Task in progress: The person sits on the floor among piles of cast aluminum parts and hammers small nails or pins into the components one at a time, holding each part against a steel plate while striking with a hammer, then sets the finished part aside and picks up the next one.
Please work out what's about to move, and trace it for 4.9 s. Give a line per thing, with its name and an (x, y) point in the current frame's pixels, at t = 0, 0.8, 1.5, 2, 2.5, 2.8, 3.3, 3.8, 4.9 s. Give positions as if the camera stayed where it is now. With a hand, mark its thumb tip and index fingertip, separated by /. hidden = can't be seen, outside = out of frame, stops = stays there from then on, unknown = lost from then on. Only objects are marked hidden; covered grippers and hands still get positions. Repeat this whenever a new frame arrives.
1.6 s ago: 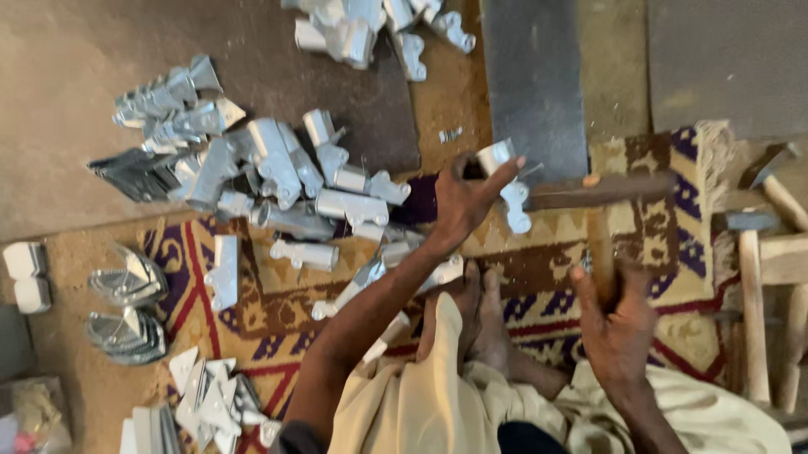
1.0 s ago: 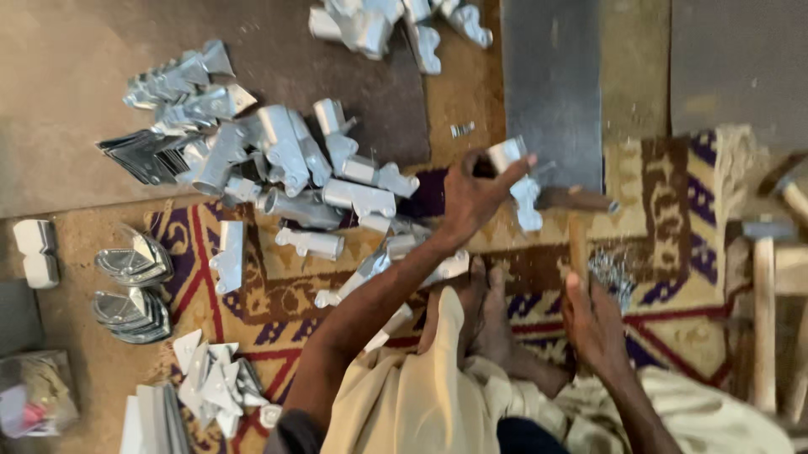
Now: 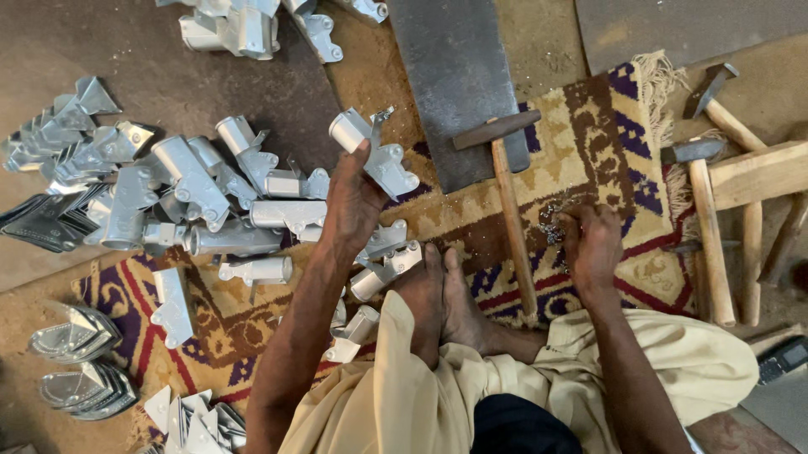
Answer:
wooden-handled cross-peen hammer: (508, 199) (508, 199) (534, 183) (549, 214) (517, 193) (585, 227) (507, 179) (506, 183) (510, 194)
silver tubular metal bracket: (372, 153) (372, 121) (400, 119) (407, 123) (404, 119) (404, 122) (338, 120) outside hidden
left hand: (359, 146)/(375, 139) (373, 126)/(379, 113) (407, 118)/(407, 114) (417, 119)/(410, 120) (419, 112)/(410, 117) (419, 119)/(411, 124) (333, 109)/(337, 104) outside/(250, 14) (363, 298)/(346, 271)
right hand: (561, 214)/(564, 212) (500, 164)/(510, 132) (529, 212)/(532, 227) (550, 242)/(539, 249) (510, 225)/(526, 236) (543, 246)/(540, 261) (509, 200)/(504, 230) (513, 199)/(499, 227) (571, 259)/(591, 234)

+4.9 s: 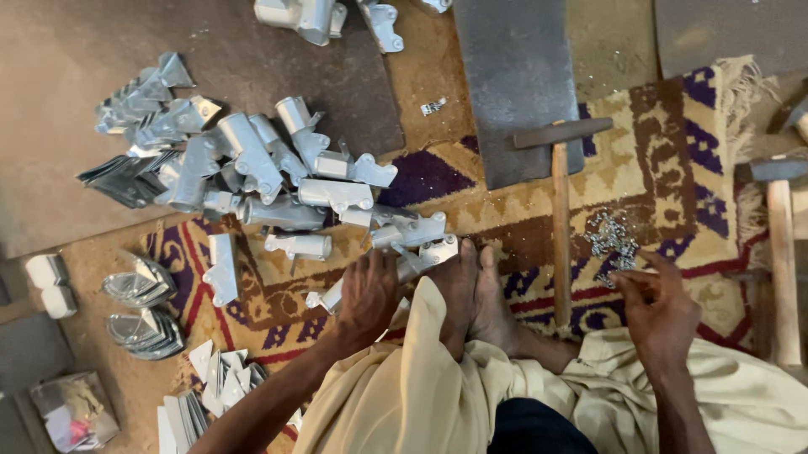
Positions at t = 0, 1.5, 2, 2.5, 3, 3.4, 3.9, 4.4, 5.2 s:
wooden-handled cross-peen hammer: (561, 204) (561, 204) (610, 199) (582, 215) (629, 232) (592, 209) (704, 263) (564, 193) (568, 194)
silver tubular metal bracket: (427, 257) (451, 192) (468, 155) (481, 153) (483, 155) (484, 154) (479, 141) (447, 120) (433, 123)
left hand: (401, 287)/(388, 259) (444, 199)/(440, 171) (453, 152)/(461, 151) (462, 144)/(466, 149) (471, 149)/(469, 153) (476, 147)/(470, 148) (469, 134)/(463, 137) (428, 113)/(439, 122) (415, 128)/(421, 121)
right hand: (619, 275)/(644, 252) (547, 246)/(578, 228) (584, 242)/(581, 261) (580, 254)/(572, 274) (617, 278)/(601, 294) (590, 259)/(597, 262) (623, 275)/(604, 282) (568, 219)/(555, 260) (624, 213)/(635, 211)

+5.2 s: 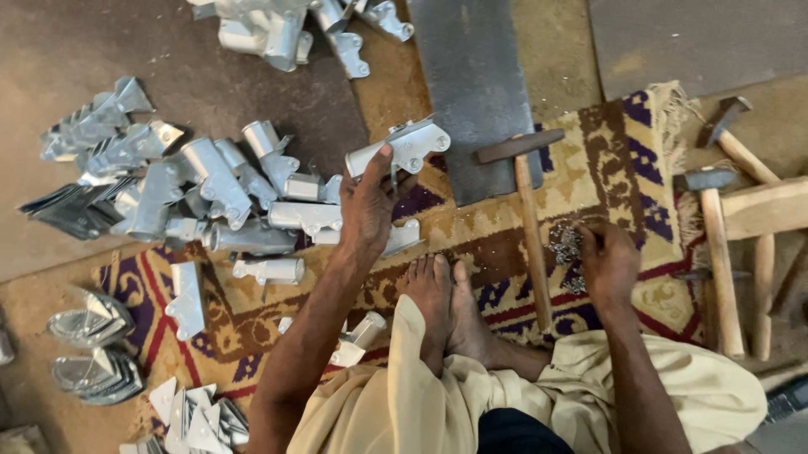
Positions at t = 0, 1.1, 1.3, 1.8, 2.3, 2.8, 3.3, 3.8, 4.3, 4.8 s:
wooden-handled cross-peen hammer: (529, 212) (547, 212) (550, 222) (562, 238) (540, 215) (529, 216) (523, 213) stops
silver tubular metal bracket: (399, 149) (452, 153) (458, 153) (464, 158) (463, 156) (464, 157) (370, 161) (394, 200) (379, 193) (398, 196)
left hand: (381, 154)/(388, 147) (411, 158)/(421, 164) (422, 156)/(430, 160) (438, 162)/(437, 170) (440, 154)/(433, 162) (440, 155)/(432, 159) (301, 144)/(342, 155) (354, 163)/(385, 164) (369, 156)/(375, 150) (386, 150)/(401, 150)
right hand: (581, 228)/(590, 225) (540, 253)/(542, 264) (550, 263)/(546, 286) (558, 275)/(550, 285) (533, 260)/(548, 264) (537, 260)/(541, 269) (572, 247)/(567, 247) (593, 311)/(608, 307) (590, 263)/(596, 259) (546, 234)/(617, 223)

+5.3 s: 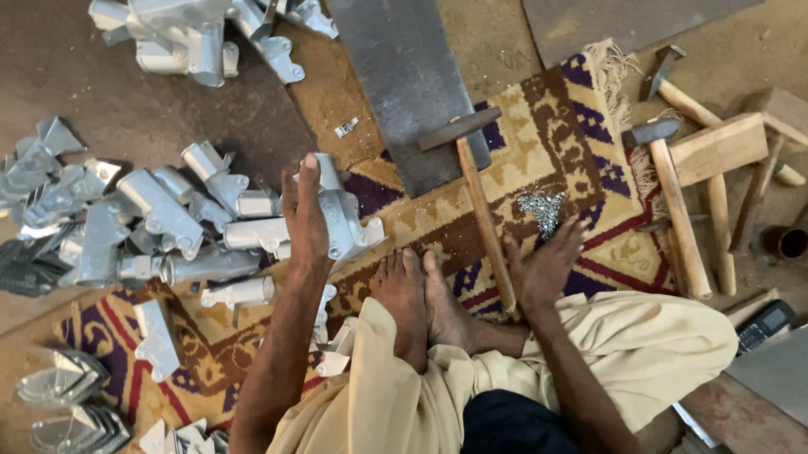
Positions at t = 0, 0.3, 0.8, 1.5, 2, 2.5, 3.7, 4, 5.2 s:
wooden-handled cross-peen hammer: (477, 199) (477, 199) (477, 199) (477, 199) (477, 199) (477, 199) (504, 193) (507, 202) (499, 202)
silver tubular metal bracket: (332, 206) (348, 194) (342, 192) (336, 177) (344, 167) (341, 163) (403, 152) stops
heap of small silver rivets: (542, 209) (534, 190) (535, 181) (533, 193) stops
left hand: (307, 165)/(322, 164) (311, 157)/(337, 154) (307, 166)/(330, 158) (309, 147)/(322, 142) (319, 148)/(330, 142) (328, 149)/(333, 145) (398, 144)/(392, 146) (405, 138)/(390, 147) (406, 132)/(386, 149)
right hand: (508, 228)/(582, 212) (512, 171)/(571, 151) (533, 184)/(544, 167) (565, 195)/(573, 192) (563, 194)/(568, 190) (566, 186)/(570, 180) (510, 232)/(512, 253) (520, 246)/(513, 257) (508, 238)/(513, 236)

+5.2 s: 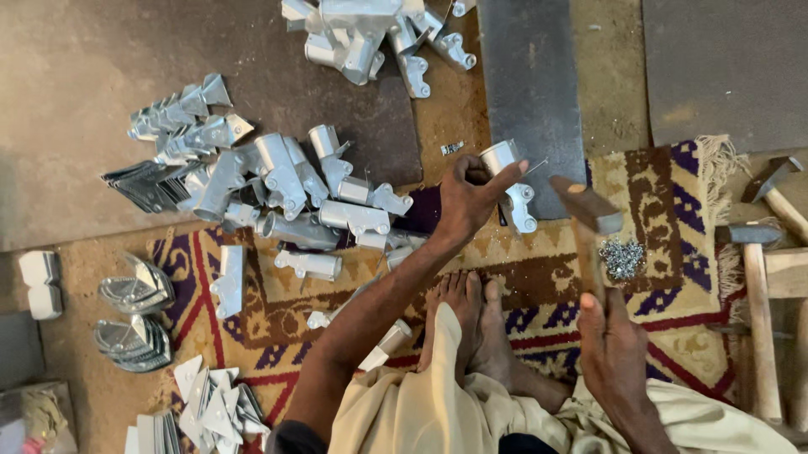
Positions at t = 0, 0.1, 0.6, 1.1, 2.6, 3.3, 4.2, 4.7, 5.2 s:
wooden-handled cross-peen hammer: (588, 256) (558, 246) (571, 242) (580, 245) (582, 250) (615, 246) (564, 242) stops
silver tubular metal bracket: (510, 184) (511, 183) (512, 183) (513, 184) (511, 185) (511, 184) (444, 175) (458, 180) (460, 180)
left hand: (519, 168)/(490, 178) (519, 168)/(491, 177) (521, 167)/(492, 175) (522, 170)/(489, 179) (520, 170)/(491, 178) (519, 168)/(489, 173) (429, 157)/(429, 156) (448, 165)/(456, 160) (455, 165)/(453, 166)
right hand: (587, 293)/(588, 293) (574, 289)/(579, 296) (578, 286)/(576, 297) (587, 286)/(583, 297) (585, 290)/(582, 298) (604, 304)/(594, 316) (603, 262)/(595, 268) (628, 253)/(633, 251) (624, 226)/(632, 225)

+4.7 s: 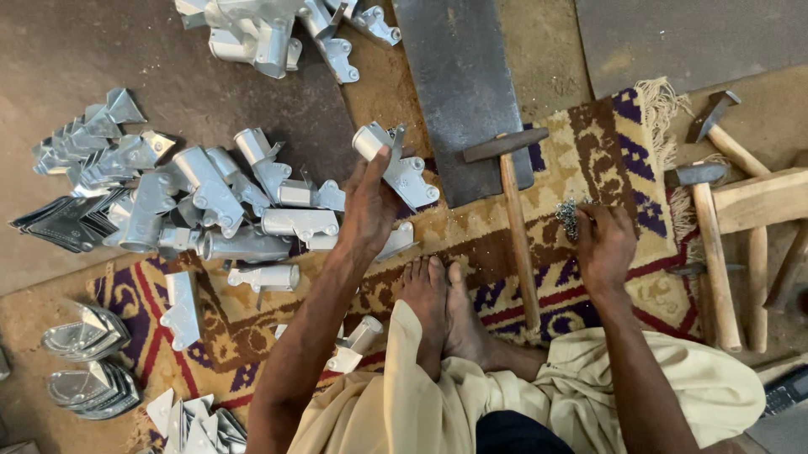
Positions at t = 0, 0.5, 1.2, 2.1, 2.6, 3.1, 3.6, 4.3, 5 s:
wooden-handled cross-peen hammer: (515, 212) (515, 212) (515, 212) (540, 222) (523, 221) (525, 213) (542, 210) (536, 215) (521, 199)
silver tubular metal bracket: (395, 165) (397, 165) (397, 152) (428, 149) (431, 147) (434, 143) (433, 144) (435, 143) outside
left hand: (379, 152)/(391, 143) (385, 151)/(389, 150) (389, 143)/(384, 129) (421, 142)/(413, 133) (429, 136)/(419, 140) (436, 136)/(418, 135) (437, 133)/(427, 141) (432, 136)/(421, 136) outside/(224, 5)
right hand: (581, 210)/(586, 207) (575, 183)/(582, 181) (484, 183)/(510, 137) (539, 251)/(535, 272) (534, 254)/(538, 267) (536, 254)/(541, 257) (533, 251)/(551, 249) (530, 253)/(531, 274) (513, 234)/(511, 250)

